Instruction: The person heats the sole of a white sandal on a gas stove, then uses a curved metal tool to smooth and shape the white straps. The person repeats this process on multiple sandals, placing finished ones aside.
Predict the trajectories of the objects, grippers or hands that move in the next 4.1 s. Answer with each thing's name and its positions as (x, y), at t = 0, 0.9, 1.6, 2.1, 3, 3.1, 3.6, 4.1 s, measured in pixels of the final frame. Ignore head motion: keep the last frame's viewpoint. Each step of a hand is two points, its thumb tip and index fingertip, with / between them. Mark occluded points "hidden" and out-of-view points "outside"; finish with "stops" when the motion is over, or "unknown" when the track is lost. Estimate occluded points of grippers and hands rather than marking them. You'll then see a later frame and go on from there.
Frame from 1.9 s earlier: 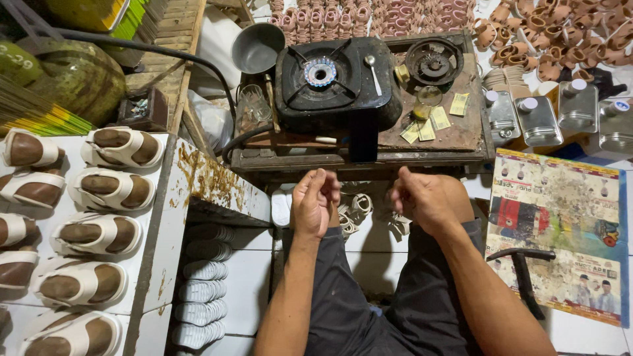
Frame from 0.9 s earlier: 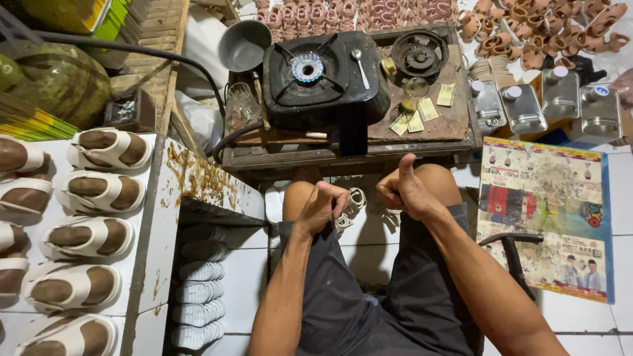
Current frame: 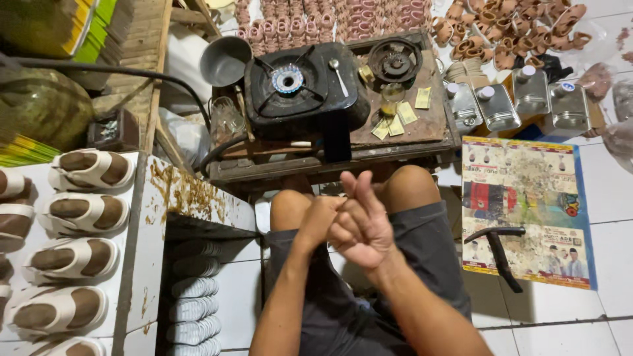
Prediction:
white sandal on a wooden last: (12, 184) (12, 184) (12, 184) (12, 184) (12, 184) (12, 184) outside (240, 204)
left hand: (347, 206)/(352, 215) (297, 255)/(287, 246) outside outside outside outside outside/(177, 341) (223, 212)/(193, 179)
right hand: (371, 180)/(347, 180) (345, 164)/(274, 185) (284, 184)/(278, 196) (232, 224)/(220, 218) (91, 242)/(52, 217) (67, 194)/(12, 160) (22, 168)/(1, 144) (293, 193)/(266, 198)

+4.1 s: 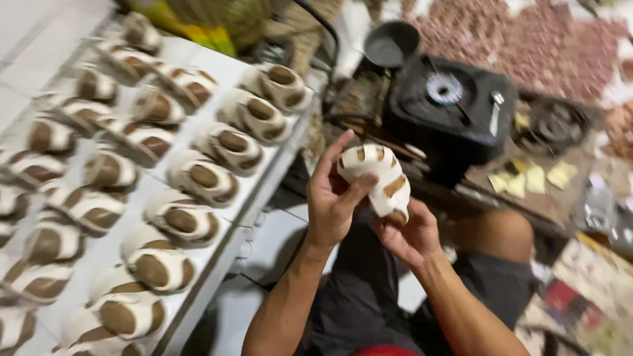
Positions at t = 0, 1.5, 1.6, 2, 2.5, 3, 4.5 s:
white sandal on a wooden last: (376, 180) (480, 180) (486, 182) (492, 187) (498, 181) (469, 114) (438, 56)
white rubber sole: hidden (333, 192) (336, 188) (418, 89) (431, 71) (434, 70) (419, 138)
left hand: (372, 182)/(354, 138) (332, 195)/(335, 197) (332, 189)/(340, 187) (412, 106)/(410, 81) (436, 76)/(414, 49) (433, 84)/(429, 50) (420, 127)/(411, 110)
right hand: (413, 195)/(384, 185) (487, 186)/(493, 179) (489, 186)/(494, 171) (516, 181)/(486, 170) (521, 172)/(493, 163) (486, 97)/(468, 95) (428, 61)/(439, 49)

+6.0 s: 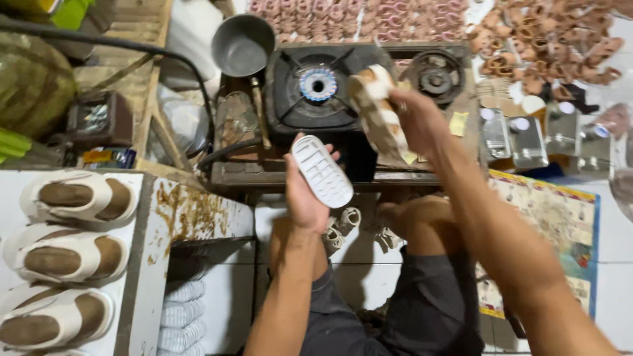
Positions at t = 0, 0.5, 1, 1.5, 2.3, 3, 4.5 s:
white sandal on a wooden last: (379, 114) (404, 258) (382, 278) (384, 320) (387, 341) (394, 343) outside
white rubber sole: (321, 171) (365, 250) (364, 261) (369, 299) (373, 317) (376, 326) outside
left hand: (285, 156)/(308, 134) (340, 243)/(353, 206) (343, 269)/(356, 233) (341, 312)/(360, 272) (342, 333)/(362, 292) (352, 349)/(368, 309) outside
right hand: (394, 87)/(370, 86) (389, 282)/(417, 231) (370, 307)/(400, 256) (368, 347)/(404, 301) outside/(409, 325) outside/(404, 314) outside

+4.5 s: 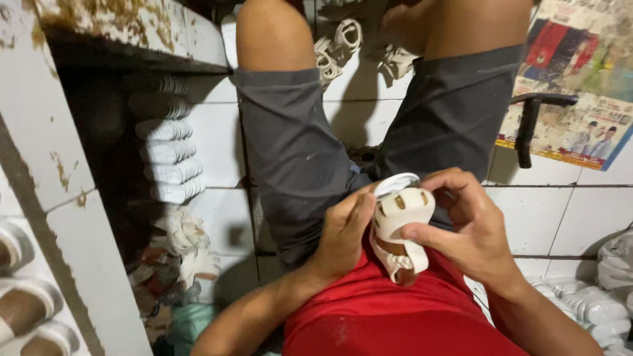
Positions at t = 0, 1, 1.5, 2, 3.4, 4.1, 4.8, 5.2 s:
white sandal on a wooden last: (401, 229) (398, 235) (375, 95) (380, 11) (368, 161) (396, 170) (371, 127) (367, 120)
white rubber sole: (397, 188) (393, 216) (384, 99) (375, 30) (389, 146) (402, 138) (393, 122) (387, 114)
dark curved metal cobbler's hammer: (531, 112) (531, 112) (531, 112) (531, 112) (531, 112) (531, 112) (500, 94) (483, 103)
left hand: (368, 198)/(389, 185) (391, 250)/(391, 210) (386, 124)/(362, 43) (398, 38)/outside (366, 168)/(373, 105) (424, 191)/(405, 147) (353, 105)/(378, 67) (359, 106)/(376, 78)
right hand: (407, 232)/(421, 186) (395, 242)/(411, 171) (374, 181)/(409, 114) (407, 42)/outside (404, 147)/(397, 112) (476, 111)/(509, 63) (466, 92)/(432, 85) (420, 116)/(407, 99)

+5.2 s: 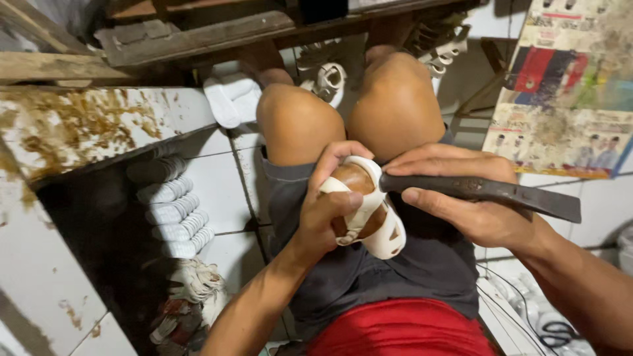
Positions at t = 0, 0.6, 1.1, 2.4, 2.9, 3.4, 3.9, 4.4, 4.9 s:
white sandal on a wooden last: (362, 206) (362, 213) (361, 207) (372, 216) (371, 226) (375, 219) (372, 208) (369, 203) (364, 202)
white rubber sole: (382, 198) (388, 207) (386, 200) (392, 207) (396, 222) (404, 211) (399, 201) (395, 195) (390, 193)
dark curved metal cobbler's hammer: (477, 192) (488, 210) (489, 226) (485, 141) (483, 147) (504, 198) (498, 229) (488, 249) (486, 230)
left hand: (352, 198)/(365, 156) (340, 199)/(363, 152) (335, 192)/(354, 146) (387, 230)/(372, 182) (378, 224)/(377, 188) (369, 193)/(380, 179) (365, 184)/(379, 172) (355, 179)/(370, 165) (364, 187)/(368, 164)
right hand: (414, 197)/(399, 178) (432, 229)/(412, 210) (441, 239)/(419, 222) (453, 169)/(416, 164) (433, 190)/(397, 178) (444, 217)/(425, 194) (438, 232)/(422, 210) (436, 239)/(425, 215) (424, 230)/(411, 208)

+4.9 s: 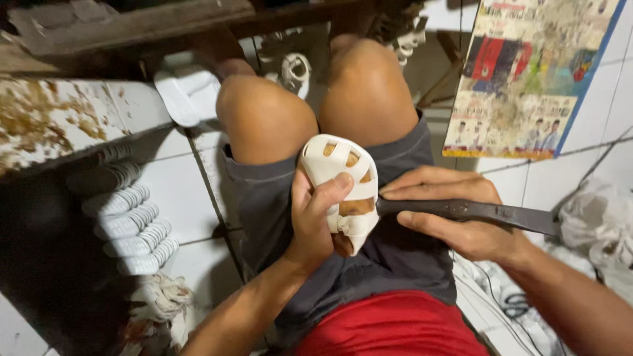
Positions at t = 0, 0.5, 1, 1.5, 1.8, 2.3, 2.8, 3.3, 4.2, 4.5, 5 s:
white sandal on a wooden last: (342, 194) (346, 190) (343, 193) (348, 195) (351, 192) (366, 193) (370, 200) (297, 134) (304, 154) (316, 155) (327, 185)
white rubber sole: (368, 183) (370, 179) (367, 184) (370, 183) (373, 180) (381, 184) (384, 194) (316, 119) (331, 143) (343, 147) (354, 174)
dark curved metal cobbler's hammer: (463, 213) (454, 186) (456, 172) (469, 161) (472, 154) (479, 147) (469, 109) (435, 185) (448, 181) (451, 173) (466, 169)
left hand: (342, 178)/(343, 155) (338, 167)/(342, 143) (346, 172)/(344, 149) (360, 193)/(351, 164) (367, 201)/(358, 168) (380, 207)/(364, 172) (378, 211)/(360, 172) (297, 130)/(279, 94) (330, 157)/(260, 118) (342, 170)/(269, 119) (299, 179)/(284, 119)
right hand: (404, 217)/(389, 197) (412, 190)/(391, 171) (410, 177)/(389, 163) (418, 185)/(395, 167) (422, 181)/(398, 165) (425, 182)/(396, 169) (423, 169)/(398, 161) (420, 177)/(388, 150) (394, 192)/(373, 176) (399, 188)/(378, 174) (421, 184)/(395, 175)

